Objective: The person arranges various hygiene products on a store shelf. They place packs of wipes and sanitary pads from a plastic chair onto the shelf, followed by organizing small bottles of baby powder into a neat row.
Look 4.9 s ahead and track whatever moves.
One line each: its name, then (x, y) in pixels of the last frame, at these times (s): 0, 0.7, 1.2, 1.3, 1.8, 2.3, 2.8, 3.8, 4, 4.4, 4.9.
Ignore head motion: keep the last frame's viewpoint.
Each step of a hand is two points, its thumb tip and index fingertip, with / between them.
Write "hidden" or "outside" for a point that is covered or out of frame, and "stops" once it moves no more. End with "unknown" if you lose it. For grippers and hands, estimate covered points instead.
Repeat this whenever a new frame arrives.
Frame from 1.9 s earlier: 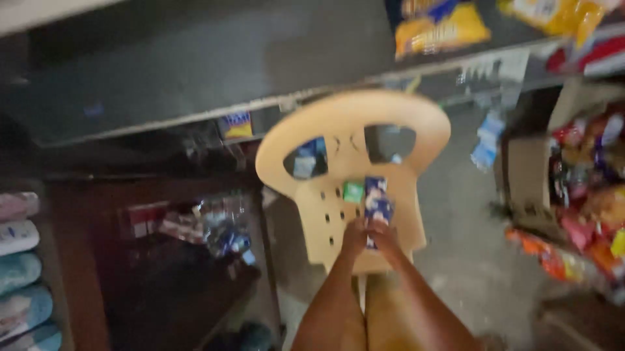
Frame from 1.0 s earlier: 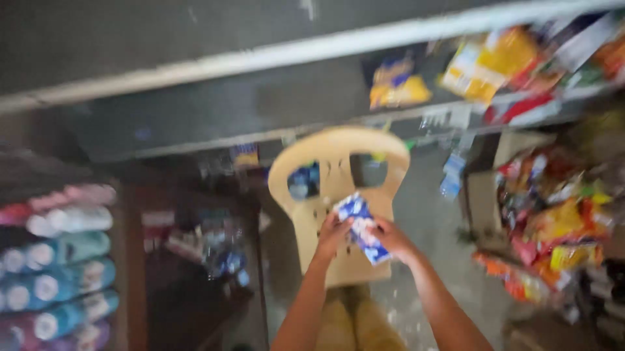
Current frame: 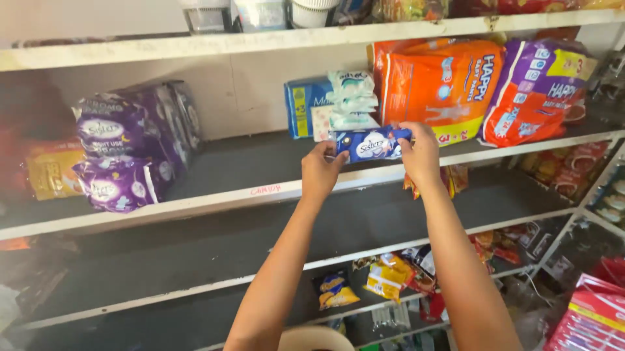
blue sanitary pad pack: (372, 145) (367, 144) hidden hidden hidden hidden hidden (347, 116) stops
blue sanitary pad pack: outside outside outside outside outside outside outside (369, 150) (357, 132) (352, 130) (356, 123)
left hand: (347, 152)/(336, 150) (340, 156)/(330, 138) (336, 195)/(336, 180) (320, 222)/(319, 209) outside outside outside (329, 153)/(320, 140) (323, 129)/(313, 116) (324, 130)/(315, 117) (336, 133)/(331, 113)
right hand: (400, 141)/(402, 125) (391, 142)/(398, 123) (341, 195)/(341, 189) (328, 225)/(328, 219) outside outside outside (408, 149)/(413, 144) (392, 128)/(402, 123) (385, 125)/(391, 122) (364, 126)/(365, 119)

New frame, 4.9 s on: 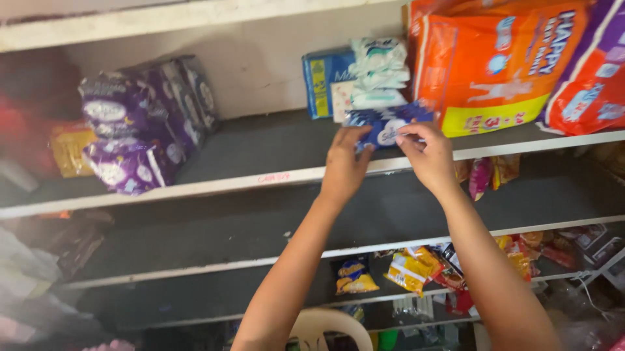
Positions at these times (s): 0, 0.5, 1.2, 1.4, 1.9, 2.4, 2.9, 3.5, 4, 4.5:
blue sanitary pad pack: (391, 131) (360, 144) stops
small green pad pack: outside outside outside outside outside (336, 332) (378, 189) (387, 146) stops
left hand: (370, 147)/(367, 128) (305, 257)/(303, 246) outside outside outside (327, 341)/(324, 327) (369, 205)/(363, 195) (366, 166)/(370, 160) (359, 176)/(362, 158) (316, 209)/(313, 198)
right hand: (399, 139)/(401, 131) (314, 256)/(311, 250) outside outside outside (349, 341)/(349, 323) (398, 203)/(397, 196) (393, 163)/(392, 158) (398, 187)/(396, 178) (324, 198)/(315, 196)

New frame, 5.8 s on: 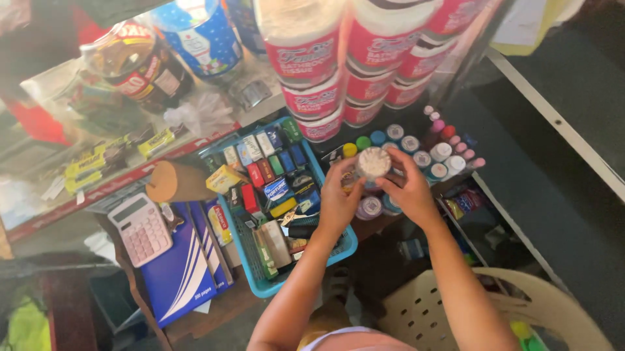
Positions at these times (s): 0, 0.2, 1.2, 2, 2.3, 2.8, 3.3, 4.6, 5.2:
white-capped powder bottle: (372, 167) (377, 169) outside outside outside stops
purple powder bottle: (369, 209) (369, 209) (369, 209) (369, 209) (369, 209) (369, 209) (369, 209) (449, 250) outside
left hand: (364, 181)/(356, 161) (370, 183)/(362, 159) outside outside outside outside (465, 242)/(466, 228) (437, 258)/(445, 234) outside
right hand: (378, 181)/(388, 149) (384, 185)/(395, 153) outside outside outside outside (510, 276)/(517, 265) (445, 259)/(467, 242) outside

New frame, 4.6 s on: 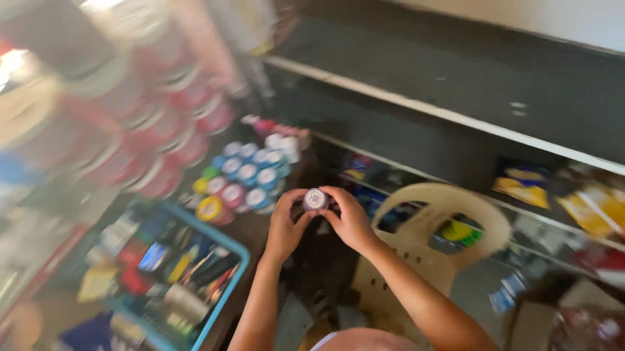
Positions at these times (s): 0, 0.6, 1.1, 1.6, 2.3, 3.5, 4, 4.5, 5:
purple powder bottle: (314, 202) (579, 200) outside outside outside stops
blue powder bottle: (259, 201) (259, 201) (259, 201) (259, 201) (259, 201) (258, 219) (289, 206) (462, 177) outside
left hand: (317, 213)/(308, 193) (552, 211)/(571, 186) outside outside outside (245, 234)/(235, 216) (290, 217)/(277, 200) (454, 189)/(453, 166) outside
right hand: (323, 210)/(324, 187) (564, 216)/(597, 194) outside outside outside (274, 221)/(270, 206) (300, 214)/(299, 195) (462, 190)/(475, 171) outside

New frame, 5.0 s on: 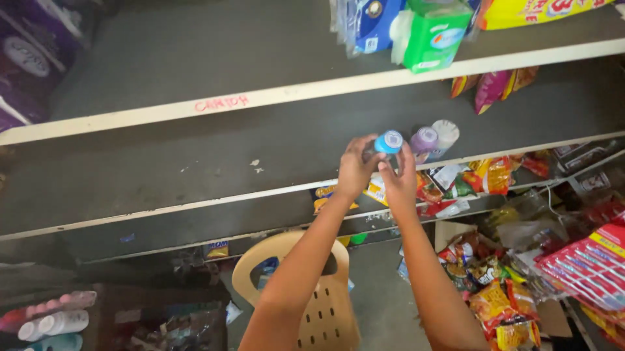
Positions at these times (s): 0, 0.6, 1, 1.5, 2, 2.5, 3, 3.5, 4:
blue powder bottle: (387, 145) (393, 142) (408, 139) stops
pink powder bottle: outside outside outside outside outside outside (117, 293) (332, 161) (384, 142)
left hand: (382, 154)/(374, 133) (390, 157)/(380, 140) (312, 163)/(306, 151) (61, 336)/(43, 333) outside outside (145, 294)/(113, 273) (336, 171)/(326, 145) (387, 155)/(376, 129)
right hand: (381, 163)/(397, 140) (392, 169)/(405, 153) (317, 164)/(315, 149) (81, 318)/(64, 307) outside outside (132, 288)/(115, 268) (339, 171)/(345, 147) (394, 161)/(400, 146)

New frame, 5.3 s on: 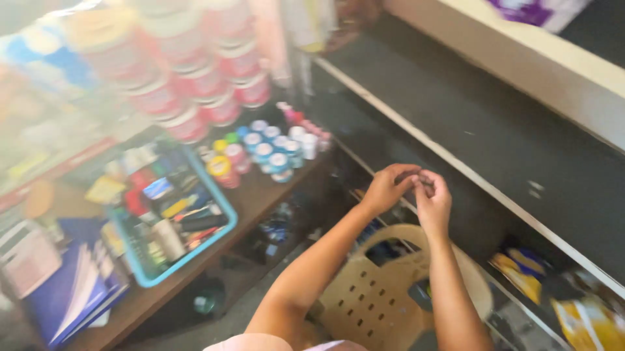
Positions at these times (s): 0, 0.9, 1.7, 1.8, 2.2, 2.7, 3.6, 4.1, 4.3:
blue powder bottle: (280, 167) (284, 179) (505, 202) (549, 219) outside outside hidden hidden hidden
left hand: (416, 181)/(418, 167) (289, 188)/(274, 173) (498, 215)/(500, 190) (536, 232)/(542, 206) outside outside (364, 164)/(367, 156) (262, 163)/(259, 156) (260, 171)/(248, 156)
right hand: (417, 180)/(420, 172) (295, 185)/(295, 171) (502, 218)/(523, 207) (539, 240)/(568, 229) (613, 297)/outside (621, 303)/outside (368, 167)/(370, 154) (275, 169)/(274, 147) (273, 172)/(274, 148)

